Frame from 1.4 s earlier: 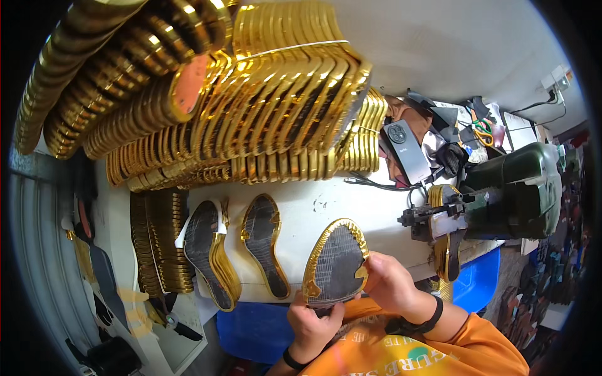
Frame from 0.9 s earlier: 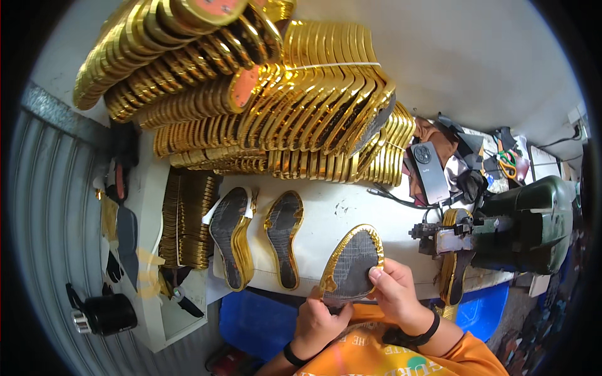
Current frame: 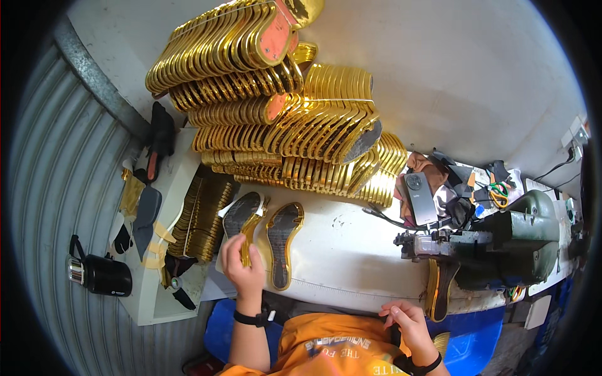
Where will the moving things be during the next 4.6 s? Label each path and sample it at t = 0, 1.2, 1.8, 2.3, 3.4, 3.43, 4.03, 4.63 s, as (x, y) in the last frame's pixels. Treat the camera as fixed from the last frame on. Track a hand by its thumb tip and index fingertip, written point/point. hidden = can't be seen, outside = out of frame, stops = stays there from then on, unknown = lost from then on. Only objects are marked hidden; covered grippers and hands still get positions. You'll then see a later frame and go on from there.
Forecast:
gold-edged dark insole with white flap: (239, 224) (335, 283) (371, 300) (371, 300) (375, 301) (375, 301) (368, 307) (361, 307)
left hand: (257, 247)/(249, 237) (350, 311)/(343, 287) (363, 301)/(376, 289) (342, 288)/(376, 282) (367, 323)/(373, 295) (367, 322)/(373, 294) (371, 329)/(391, 302) (368, 329)/(378, 300)
right hand: (393, 308)/(383, 309) (396, 300)/(387, 286) (408, 298)/(402, 299) (411, 298)/(403, 302) (413, 304)/(408, 303) (413, 304)/(408, 303) (408, 300)/(402, 299) (388, 321)/(390, 307)

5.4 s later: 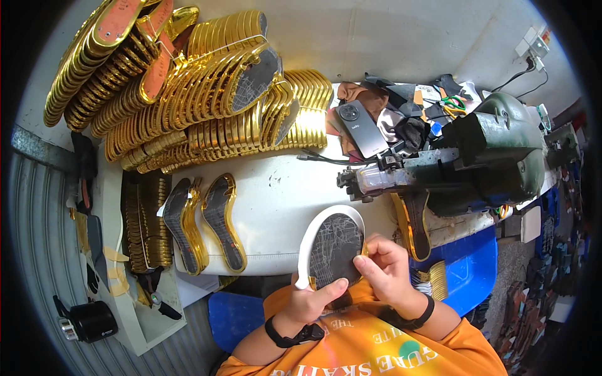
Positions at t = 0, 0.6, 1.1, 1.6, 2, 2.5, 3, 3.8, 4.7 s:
gold-edged dark insole with white flap: (334, 258) (315, 237) (320, 238) (266, 265) (315, 243) (339, 262) (368, 285) (337, 225) (358, 196)
left hand: (344, 280)/(344, 254) (345, 266)/(336, 223) (349, 252)/(339, 241) (319, 273)/(299, 233) (342, 260)/(337, 247) (365, 290)/(363, 253) (350, 305)/(353, 283) (346, 223)/(365, 176) (372, 194)/(389, 152)
right hand: (356, 260)/(360, 260) (379, 263)/(372, 252) (341, 285)/(343, 279) (408, 226)/(411, 229) (338, 292)/(346, 281) (346, 288)/(359, 288) (379, 281)/(383, 241) (378, 256)/(375, 252) (383, 253)/(369, 246)

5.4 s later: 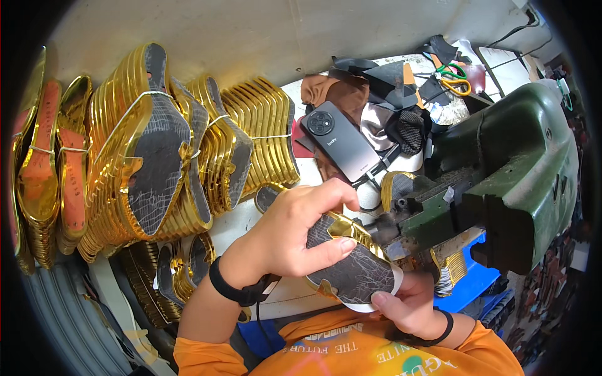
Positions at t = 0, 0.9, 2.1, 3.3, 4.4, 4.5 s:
gold-edged dark insole with white flap: (334, 252) (315, 258) (345, 274) (328, 342) (209, 269) (210, 269)
left hand: (346, 247)/(349, 209) (309, 243)/(299, 241) (345, 268)/(352, 278) (341, 350)/(308, 302) (237, 287)/(204, 285) (236, 287)/(205, 284)
right hand: (372, 297)/(362, 291) (371, 256)/(367, 278) (378, 257)/(380, 274) (344, 344)/(353, 340) (348, 316)/(342, 306) (348, 317)/(343, 306)

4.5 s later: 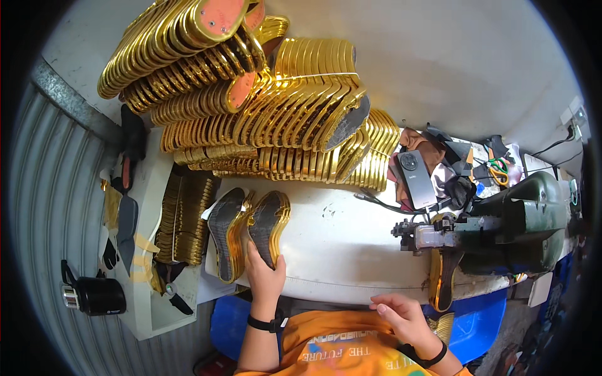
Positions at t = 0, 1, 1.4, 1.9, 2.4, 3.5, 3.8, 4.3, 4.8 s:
gold-edged dark insole with white flap: (222, 231) (270, 250) (374, 302) (376, 303) (385, 320) (375, 299) (365, 283) (365, 278) (370, 277)
left hand: (279, 256)/(252, 240) (291, 277)/(268, 256) (381, 332)/(389, 308) (374, 328)/(386, 296) (389, 328)/(396, 299) (354, 325)/(387, 287) (382, 313)/(387, 285) (384, 296)/(379, 288) (385, 298)/(381, 280)
right hand: (380, 306)/(375, 299) (381, 312)/(380, 292) (403, 303)/(398, 297) (416, 298)/(404, 300) (407, 311)/(414, 302) (410, 320)/(386, 313) (394, 334)/(406, 302) (376, 319)/(384, 311) (383, 316)/(386, 311)

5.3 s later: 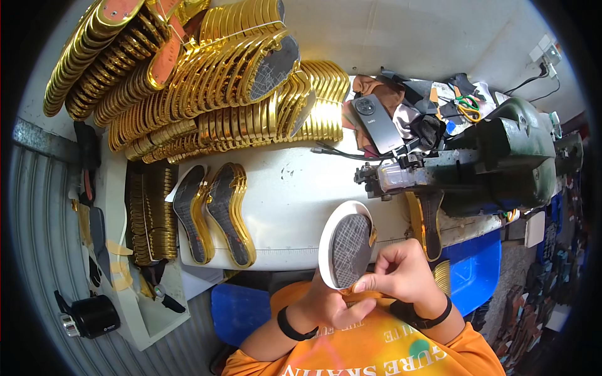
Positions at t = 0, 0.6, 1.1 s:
gold-edged dark insole with white flap: (348, 254) (383, 272) (363, 213)
left hand: (365, 297)/(369, 257) (360, 287)/(364, 261) (375, 208)/(391, 162)
right hand: (356, 283)/(375, 282) (421, 265)/(413, 260) (412, 249)/(397, 236)

